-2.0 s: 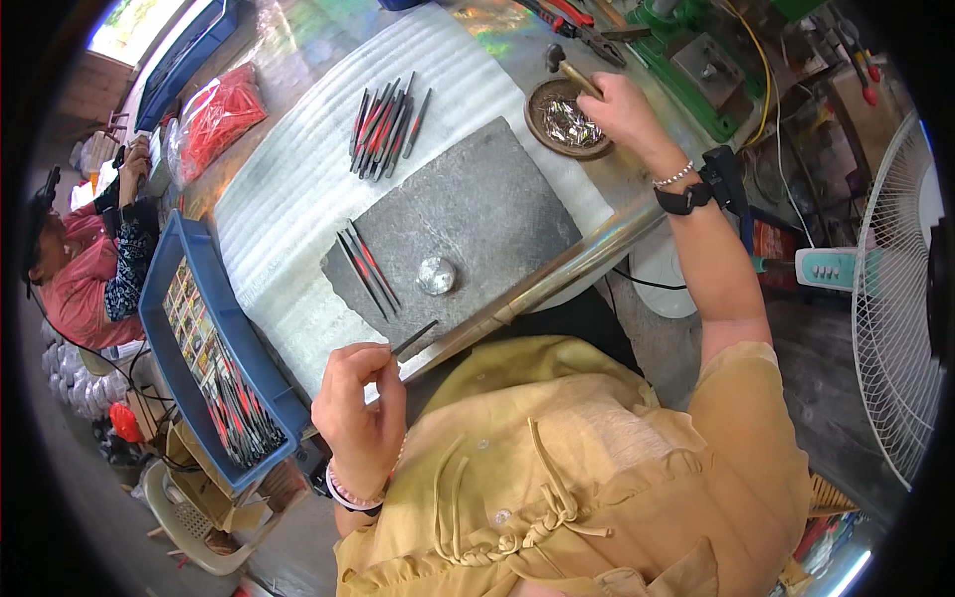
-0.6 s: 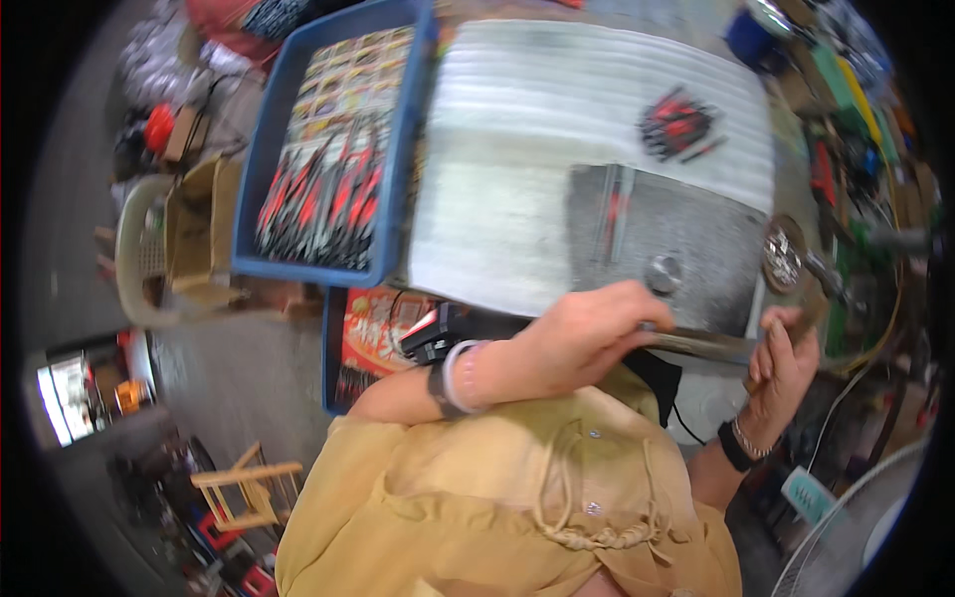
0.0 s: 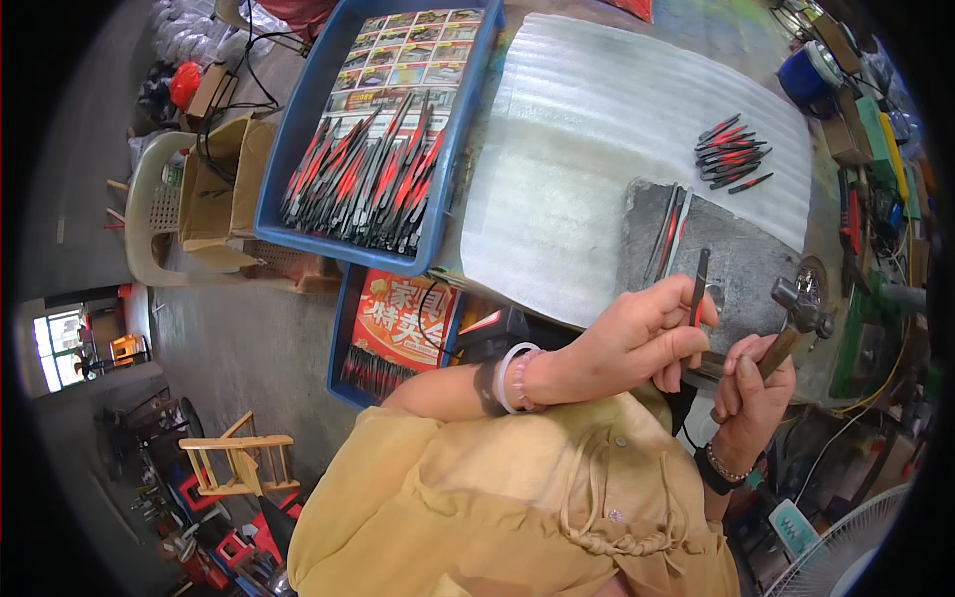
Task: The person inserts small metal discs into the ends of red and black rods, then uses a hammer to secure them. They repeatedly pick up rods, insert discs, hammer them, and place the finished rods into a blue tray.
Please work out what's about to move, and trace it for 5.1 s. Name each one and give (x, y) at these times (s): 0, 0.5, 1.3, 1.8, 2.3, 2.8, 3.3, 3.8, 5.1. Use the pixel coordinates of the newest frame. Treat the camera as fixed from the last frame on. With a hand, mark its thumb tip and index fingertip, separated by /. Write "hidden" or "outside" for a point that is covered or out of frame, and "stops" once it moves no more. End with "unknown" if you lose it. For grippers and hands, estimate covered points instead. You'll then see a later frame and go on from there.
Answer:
ball-peen hammer with wooden handle: (782, 343) (760, 350) (740, 361) (755, 333) (742, 312) (743, 312) (741, 313) (740, 313) (779, 354)
red and black rod: (697, 304) (662, 295) (668, 307) (647, 282) (682, 262) (682, 273) (683, 269) (680, 269) hidden
small silver metal piece: hidden hidden (691, 349) (673, 320) (710, 311) hidden hidden hidden hidden
left hand: (698, 339)/(705, 323) (672, 305)/(688, 313) (672, 318)/(685, 318) (653, 287)/(662, 291) (703, 295)/(705, 292) (699, 295)/(701, 296) (698, 292)/(700, 295) (698, 292)/(701, 293) (702, 320)/(721, 314)
right hand: (746, 355)/(750, 357) (720, 362)/(713, 367) (702, 359)/(706, 357) (715, 341)/(729, 322) (721, 321)/(725, 311) (729, 325)/(729, 315) (728, 325)/(730, 316) (728, 326)/(730, 317) (749, 371)/(776, 338)

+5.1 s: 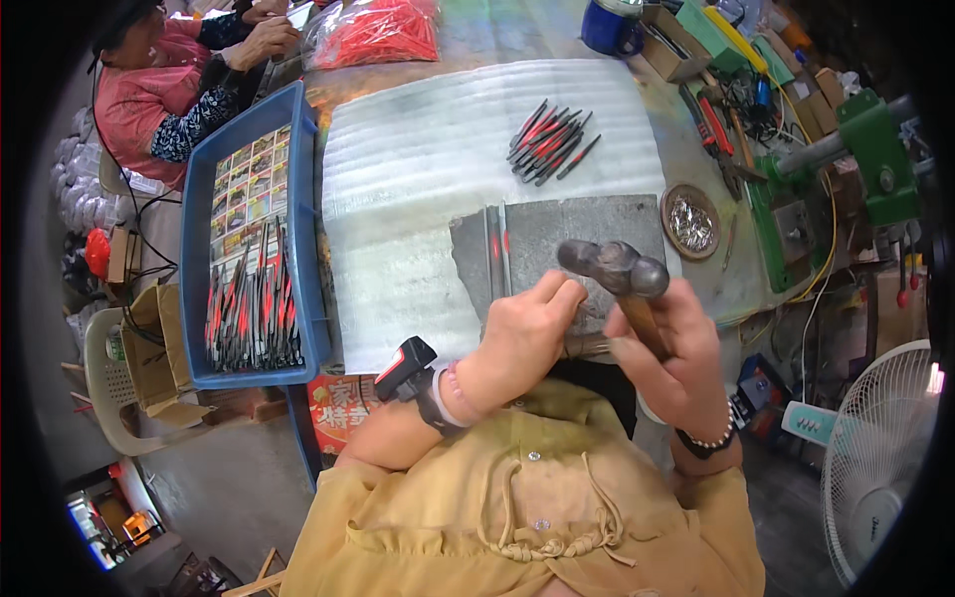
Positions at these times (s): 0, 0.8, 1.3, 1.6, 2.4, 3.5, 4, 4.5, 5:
ball-peen hammer with wooden handle: (636, 310) (664, 353) (722, 378) (676, 357) (633, 285) stops
red and black rod: hidden hidden hidden hidden (506, 299) (529, 325) (559, 364) (551, 367) (515, 396)
red and black rod: (731, 240) (731, 240) (731, 240) (731, 240) (731, 240) (708, 332) (573, 380) (560, 364) (533, 370)
left hand: (568, 311)/(580, 296) (570, 308)/(579, 301) (562, 310)/(578, 300) (570, 306)/(578, 298) (533, 322)/(536, 297) (526, 356)/(537, 316) (549, 377)/(558, 363) (543, 384)/(540, 374) (538, 371)/(533, 377)
right hand: (612, 341)/(626, 297) (654, 392)/(665, 333) (691, 418)/(703, 363) (674, 391)/(684, 329) (640, 306)/(652, 273) (711, 313)/(713, 294) (578, 369)/(580, 366) (549, 375)/(554, 364) (546, 349)/(554, 355)

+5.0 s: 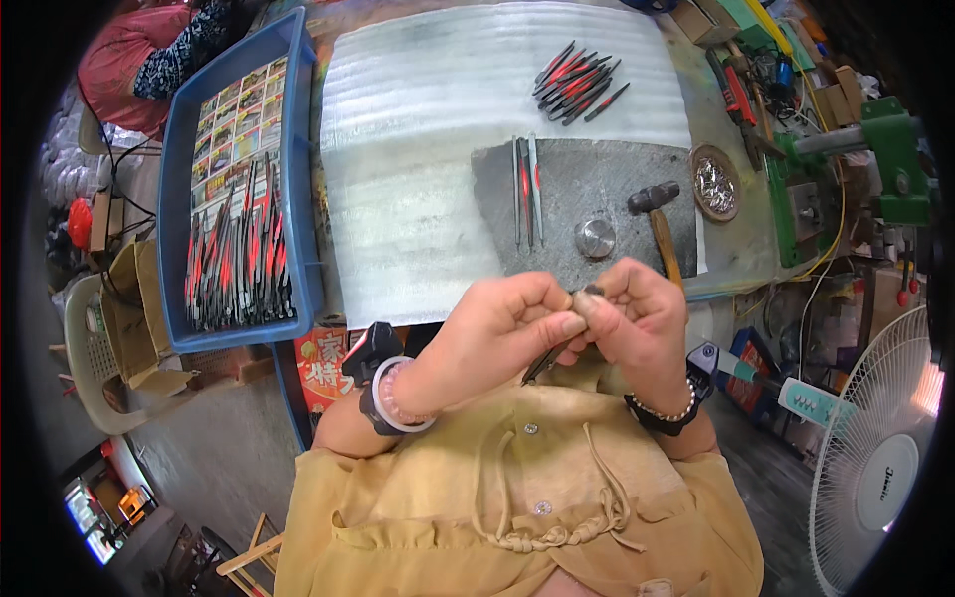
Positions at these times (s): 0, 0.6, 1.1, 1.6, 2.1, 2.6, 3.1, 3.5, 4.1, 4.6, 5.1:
red and black rod: (549, 352) (548, 356) (548, 368) (563, 365) (572, 351) (570, 348) (561, 359) (538, 374) (488, 393) (488, 368) (436, 227)
red and black rod: (575, 322) (567, 343) (567, 354) (576, 354) (581, 338) (578, 336) (569, 346) (549, 360) (506, 378) (506, 353) (593, 341)
left hand: (577, 323)/(569, 330) (575, 305)/(572, 315) (576, 315)/(572, 328) (584, 315)/(579, 327) (575, 300)/(577, 316) (564, 296)/(565, 315) (553, 305)/(563, 320) (540, 327)/(538, 338) (511, 358)/(512, 353) (502, 320)/(507, 328) (440, 215)/(424, 227)
right hand: (585, 299)/(592, 307) (580, 269)/(589, 286) (587, 281)/(596, 301) (596, 281)/(602, 300) (589, 268)/(593, 283) (576, 265)/(581, 282) (565, 274)/(569, 291) (544, 286)/(551, 299) (513, 318)/(522, 327) (509, 282)/(510, 297) (615, 271)/(607, 289)

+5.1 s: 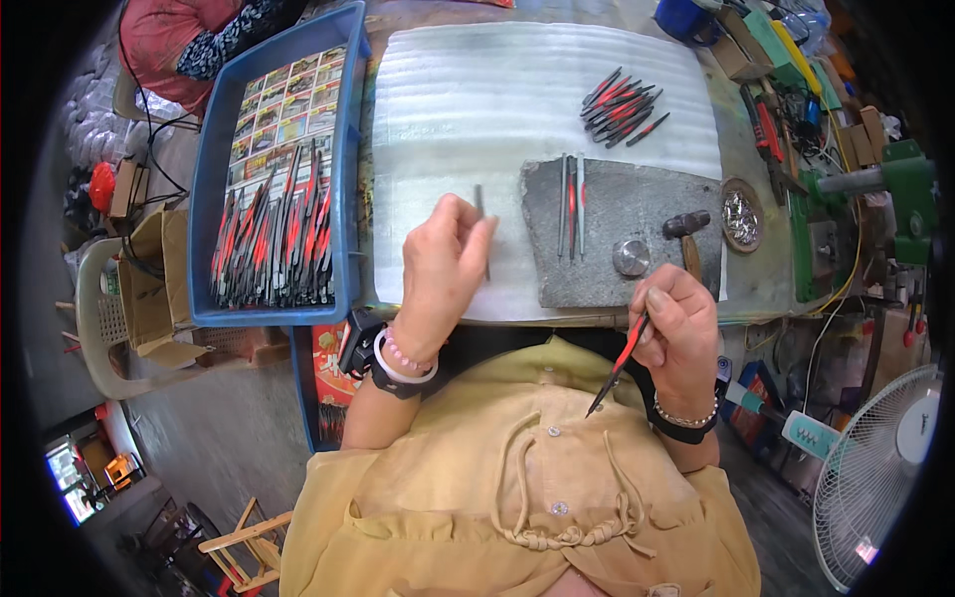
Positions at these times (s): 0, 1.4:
red and black rod: (627, 351) (596, 359)
red and black rod: (563, 206) (566, 260)
left hand: (486, 220)/(469, 230) (552, 298)/(550, 242)
right hand: (650, 288)/(641, 304) (619, 317)/(617, 325)

